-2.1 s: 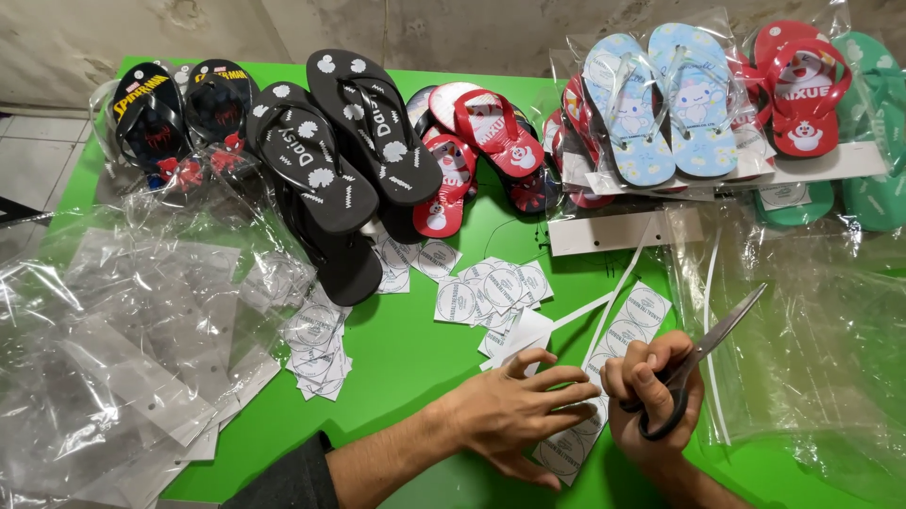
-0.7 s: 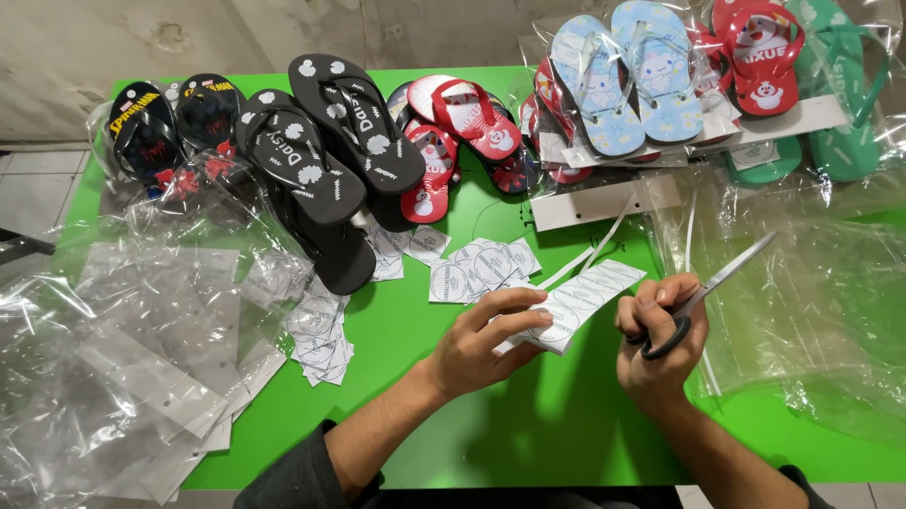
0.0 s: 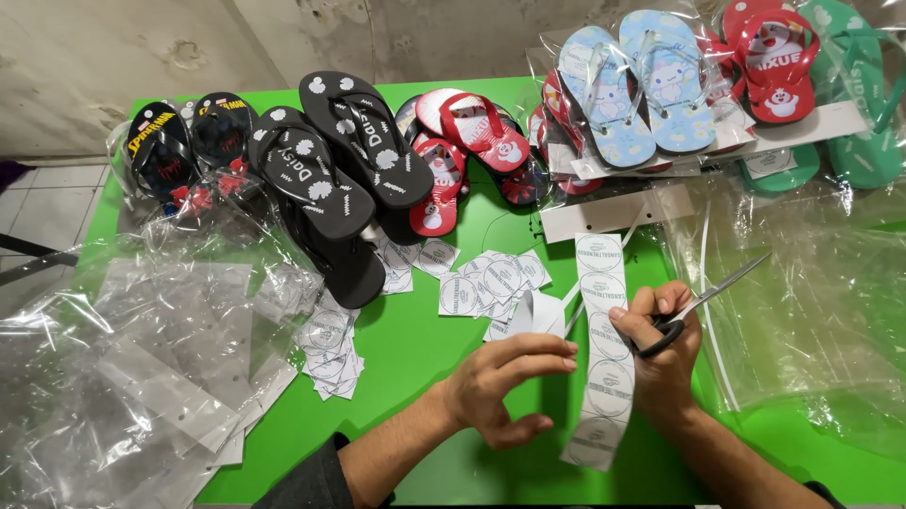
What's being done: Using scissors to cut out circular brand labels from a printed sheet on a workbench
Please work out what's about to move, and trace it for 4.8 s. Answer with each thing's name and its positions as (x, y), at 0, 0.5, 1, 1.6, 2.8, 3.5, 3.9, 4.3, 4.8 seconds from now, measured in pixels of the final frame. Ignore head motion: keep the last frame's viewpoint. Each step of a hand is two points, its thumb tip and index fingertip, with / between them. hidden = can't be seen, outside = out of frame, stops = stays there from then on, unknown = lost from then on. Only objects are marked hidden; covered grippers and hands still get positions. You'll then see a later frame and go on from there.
black-handled scissors: (682, 314) (714, 317) (703, 314) (709, 325) (712, 330) (707, 352) (671, 333) (620, 321) (563, 402)
printed strip of round labels: (607, 353) (632, 361) (625, 369) (611, 363) (558, 367) (527, 352) (483, 327) (454, 310) (434, 292)
wide blank white paper offcut: (538, 315) (540, 321) (585, 325) (570, 334) stops
thin white paper trimming: (569, 296) (571, 284) (554, 317) (630, 323) stops
left hand: (549, 416)/(570, 365) (544, 331)/(546, 294) (577, 391)/(596, 348) (568, 371)/(582, 336) (529, 365)/(535, 365) (565, 360)/(566, 340) (516, 325)/(534, 337) (494, 307)/(511, 337) (484, 288)/(497, 301)
right hand: (619, 317)/(661, 314) (640, 311)/(690, 313) (637, 320)/(678, 316) (631, 326)/(674, 326) (625, 317)/(674, 324) (614, 331)/(659, 345) (595, 335)/(623, 332) (568, 344)/(580, 337) (559, 457)/(562, 430)

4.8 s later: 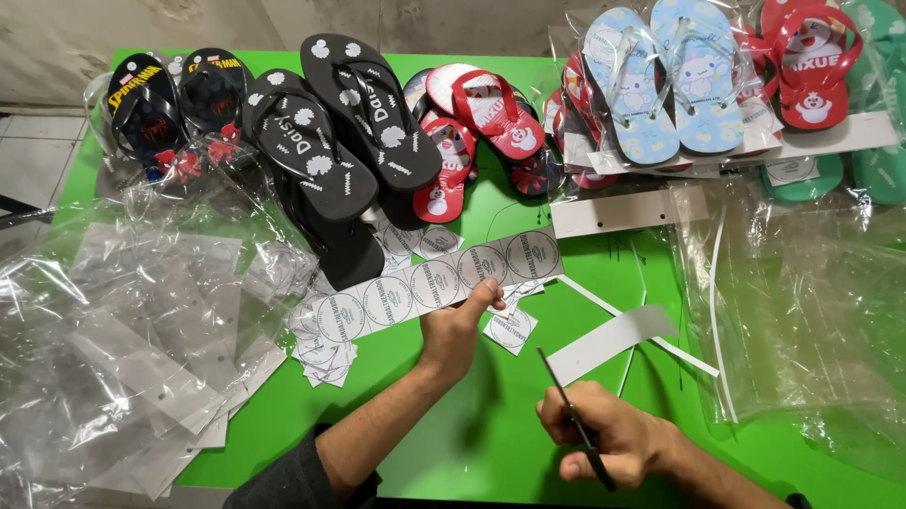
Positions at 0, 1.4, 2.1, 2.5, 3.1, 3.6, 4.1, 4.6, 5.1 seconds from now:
black-handled scissors: (572, 411) (548, 369) (548, 367) (548, 368) (548, 368) (554, 366) stops
printed strip of round labels: (437, 284) (448, 289) (456, 296) (458, 297) (458, 297) (464, 299) (466, 301) stops
left hand: (492, 283)/(503, 298) (500, 290)/(512, 298) (508, 296)/(508, 297) (511, 297)/(510, 300) (511, 299)/(507, 303) (519, 300)/(512, 306) (520, 299)/(511, 307) (525, 304)/(510, 303) (526, 306)/(511, 308)
right hand: (566, 471)/(567, 440) (531, 408)/(551, 400) (531, 404)/(548, 399) (530, 405)/(550, 399) (528, 407)/(551, 401) (542, 407)/(559, 397) stops

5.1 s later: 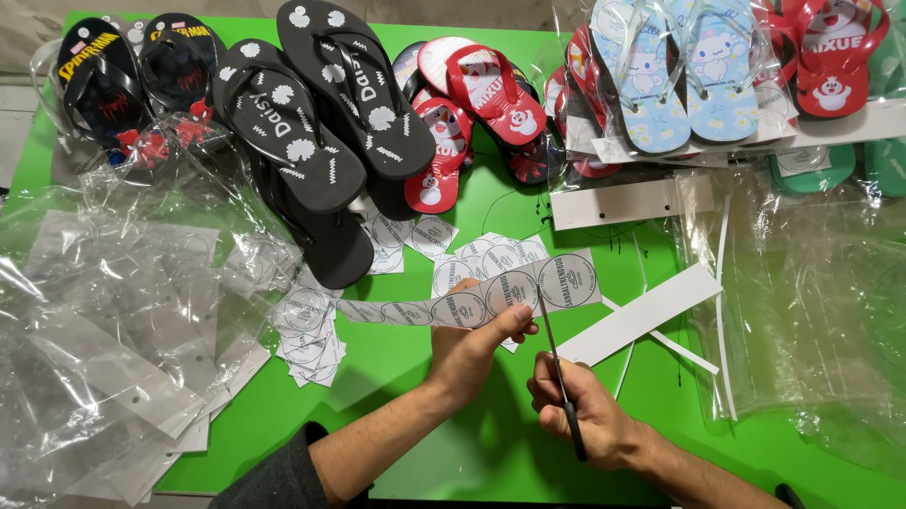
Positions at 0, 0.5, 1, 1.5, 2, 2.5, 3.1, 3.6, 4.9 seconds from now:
black-handled scissors: (559, 370) (562, 370) (560, 372) (560, 372) (561, 372) (565, 369) (565, 367) (567, 367) (601, 339)
left hand: (528, 308)/(511, 308) (532, 314)/(515, 310) (534, 317)/(515, 314) (533, 317)/(515, 314) (534, 320)/(515, 313) (537, 325)/(518, 320) (539, 324)/(515, 317) (541, 325)/(515, 316) (549, 334)/(536, 336)
right hand: (544, 414)/(560, 400) (546, 413)/(563, 398) (544, 415)/(562, 400) (542, 413)/(561, 402) (544, 414)/(563, 400) (551, 412)/(566, 397) (549, 409)/(566, 395) (553, 409)/(566, 395) (564, 359)/(563, 354)

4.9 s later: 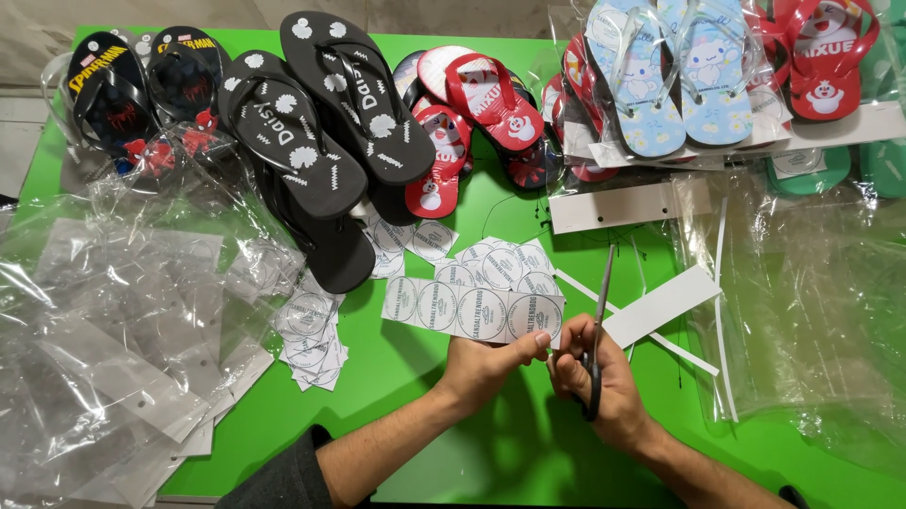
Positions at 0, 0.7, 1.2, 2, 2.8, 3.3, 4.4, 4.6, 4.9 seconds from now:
black-handled scissors: (597, 339) (637, 316) (559, 356) (546, 369) stops
printed strip of round labels: (474, 311) (490, 301) (445, 273) (458, 284) (461, 286) (465, 290) (470, 291) stops
left hand: (547, 335)/(534, 337) (526, 315)/(524, 332) (484, 277)/(494, 282) (494, 283)/(498, 287) (497, 286)/(503, 292) (504, 291)/(506, 293) (511, 294)/(506, 292) stops
right hand: (561, 360)/(561, 354) (588, 331)/(593, 333) (536, 398)/(554, 391) (526, 410)/(544, 401) (530, 411)/(546, 399) stops

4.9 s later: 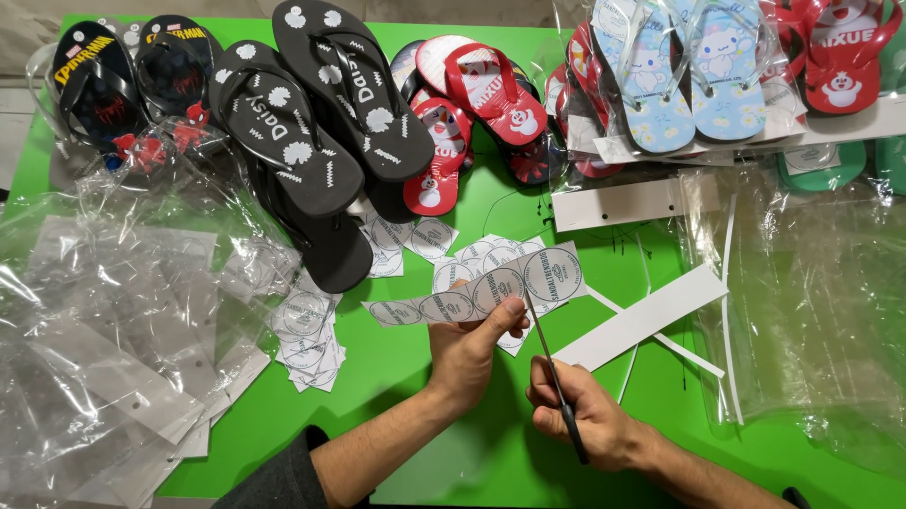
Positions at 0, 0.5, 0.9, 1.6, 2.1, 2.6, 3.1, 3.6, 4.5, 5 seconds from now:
printed strip of round labels: (474, 300) (479, 300) (480, 302) (483, 305) (488, 307) (492, 310) (493, 310) stops
left hand: (517, 302)/(509, 301) (524, 306)/(515, 309) (524, 305)/(521, 313) (530, 310)/(525, 315) (534, 315)/(525, 316) (540, 319)/(528, 324) (540, 320)/(528, 325) (542, 321)/(531, 326) (546, 323)/(538, 328) (547, 324)/(537, 331)

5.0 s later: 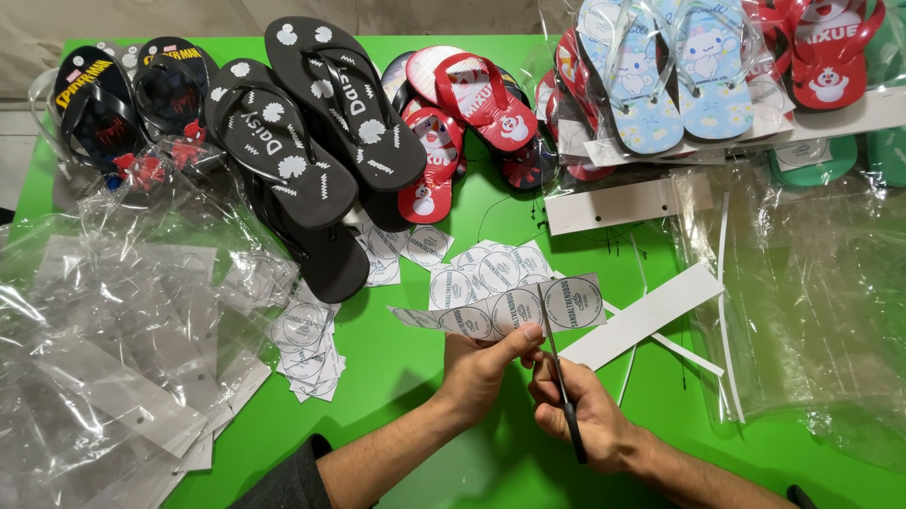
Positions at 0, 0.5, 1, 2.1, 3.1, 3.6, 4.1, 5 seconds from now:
black-handled scissors: (558, 372) (557, 371) (557, 367) (642, 327) (544, 379) stops
printed strip of round labels: (493, 314) (492, 311) (464, 311) (510, 312) (472, 282) (472, 285) (482, 288) (482, 293)
left hand: (540, 328)/(530, 335) (536, 323)/(524, 331) (529, 322)/(517, 331) (526, 327)/(523, 337) (492, 294)/(500, 306) (493, 295)/(501, 302) (502, 301)/(510, 315) (504, 303)/(512, 316)
right hand: (539, 411)/(562, 400) (532, 403)/(552, 403) (530, 402)/(533, 400) (590, 339)/(592, 341) (528, 420)/(546, 410) stops

